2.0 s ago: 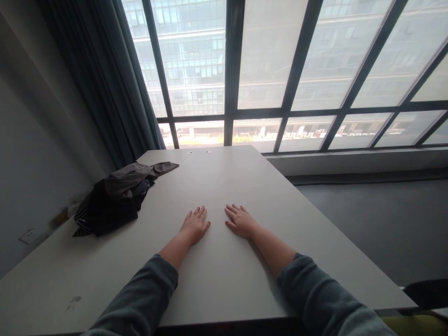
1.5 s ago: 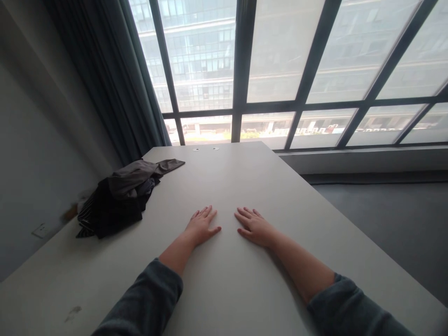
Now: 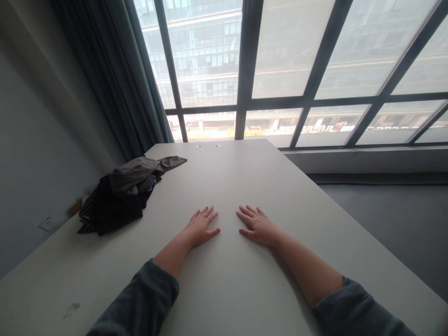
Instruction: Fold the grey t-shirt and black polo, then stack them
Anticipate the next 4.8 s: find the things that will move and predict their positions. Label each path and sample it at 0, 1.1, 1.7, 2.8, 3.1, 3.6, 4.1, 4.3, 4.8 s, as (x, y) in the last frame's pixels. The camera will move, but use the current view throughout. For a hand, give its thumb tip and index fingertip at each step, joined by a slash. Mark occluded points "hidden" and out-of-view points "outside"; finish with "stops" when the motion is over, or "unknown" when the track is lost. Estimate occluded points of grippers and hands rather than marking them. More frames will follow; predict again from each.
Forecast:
grey printed t-shirt: (141, 171) (141, 171) (143, 169) (198, 194) (196, 196) (206, 196) (207, 196) (208, 196) (212, 199)
left hand: (218, 229)/(217, 212) (191, 213)/(196, 204) (133, 181)/(126, 173) (193, 202)/(194, 197) (183, 206)/(178, 203) (213, 225)/(220, 206) (207, 211)/(204, 216) (212, 222)/(207, 220) (190, 212)/(196, 207)
right hand: (240, 231)/(236, 212) (244, 222)/(237, 217) (245, 220)/(238, 219) (243, 225)/(236, 221) (241, 226)/(235, 223) (232, 234)/(229, 205) (244, 215)/(246, 202) (252, 205)/(254, 199) (249, 216)/(256, 216)

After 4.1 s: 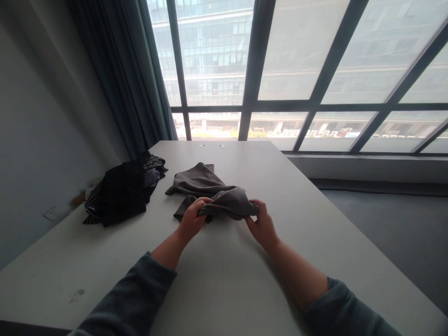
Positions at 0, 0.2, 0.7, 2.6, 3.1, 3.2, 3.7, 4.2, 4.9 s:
grey printed t-shirt: (211, 194) (212, 195) (216, 197) hidden (257, 206) (264, 209) (241, 221) (238, 233) (238, 225)
left hand: (210, 209)/(207, 214) (214, 220)/(209, 218) (193, 209)/(199, 204) unknown
right hand: (246, 215)/(249, 202) (255, 205)/(256, 200) (251, 216)/(257, 216) unknown

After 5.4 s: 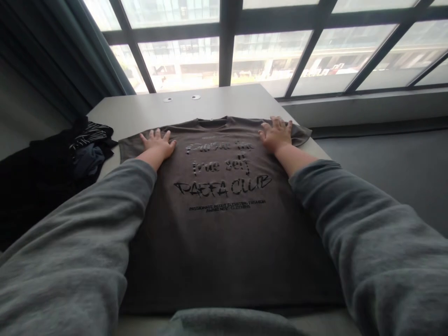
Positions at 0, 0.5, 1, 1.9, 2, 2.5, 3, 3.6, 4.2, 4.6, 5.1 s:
grey printed t-shirt: (221, 194) (220, 196) (221, 202) (220, 219) (219, 216) (220, 202) stops
left hand: (177, 140)/(169, 135) (150, 301)/(165, 264) (123, 309)/(137, 295) outside (144, 296)/(148, 292) (174, 213)/(178, 196) (172, 213)/(179, 197) (174, 214)/(181, 197) (199, 152)/(196, 145) (196, 133)/(190, 127) (166, 135)/(162, 131)
right hand: (259, 133)/(262, 125) (306, 283)/(289, 250) (332, 302)/(318, 292) (346, 315)/(340, 311) (333, 241)/(329, 244) (289, 154)/(289, 150) (322, 153)/(317, 152) (264, 140)/(268, 133) (229, 134)/(232, 124) (224, 130)/(226, 122) (240, 128)/(243, 121)

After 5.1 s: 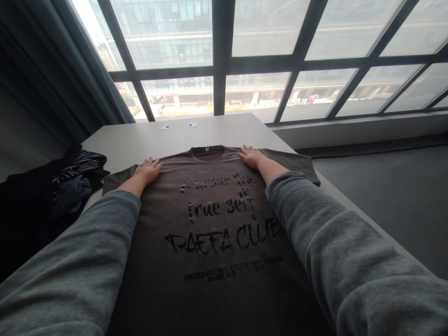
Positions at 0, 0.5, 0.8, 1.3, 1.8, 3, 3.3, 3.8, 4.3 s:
left hand: (163, 163)/(159, 159) (137, 178)/(133, 171) (136, 175)/(127, 171) (163, 168)/(157, 161) (193, 162)/(187, 156) (193, 161)/(187, 154) (194, 161)/(187, 154) (187, 158)/(178, 154) (154, 170)/(149, 163)

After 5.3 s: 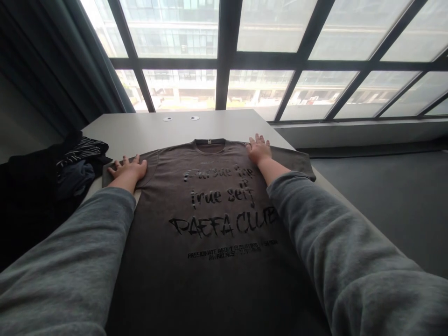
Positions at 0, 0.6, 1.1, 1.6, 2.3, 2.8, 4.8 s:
left hand: (148, 160)/(136, 155) (148, 159)/(134, 156) (125, 176)/(123, 172) (123, 180)/(123, 175) (125, 184)/(123, 180) (127, 185)/(124, 179) (119, 168)/(117, 164)
right hand: (246, 144)/(250, 138) (274, 152)/(278, 148) (302, 161)/(309, 160) (302, 160)/(302, 157) (273, 136)/(272, 134) (235, 169)/(241, 166) (272, 177)/(263, 169)

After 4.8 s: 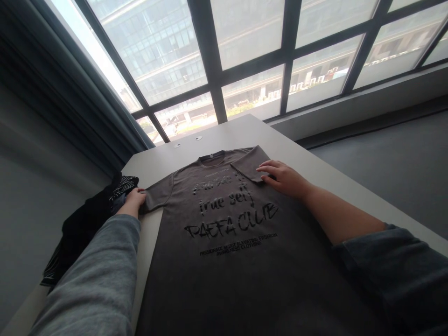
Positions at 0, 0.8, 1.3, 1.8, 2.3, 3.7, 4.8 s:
left hand: (148, 194)/(146, 191) (184, 182)/(187, 176) (197, 186)/(196, 181) (195, 190)/(195, 183) (193, 201)/(189, 190) (161, 311)/(167, 282) (155, 324)/(162, 294)
right hand: (262, 176)/(254, 171) (264, 177)/(257, 176) (262, 179)/(256, 178) (257, 191)/(252, 178) (257, 191)/(252, 177) (331, 275)/(308, 254) (339, 284)/(318, 266)

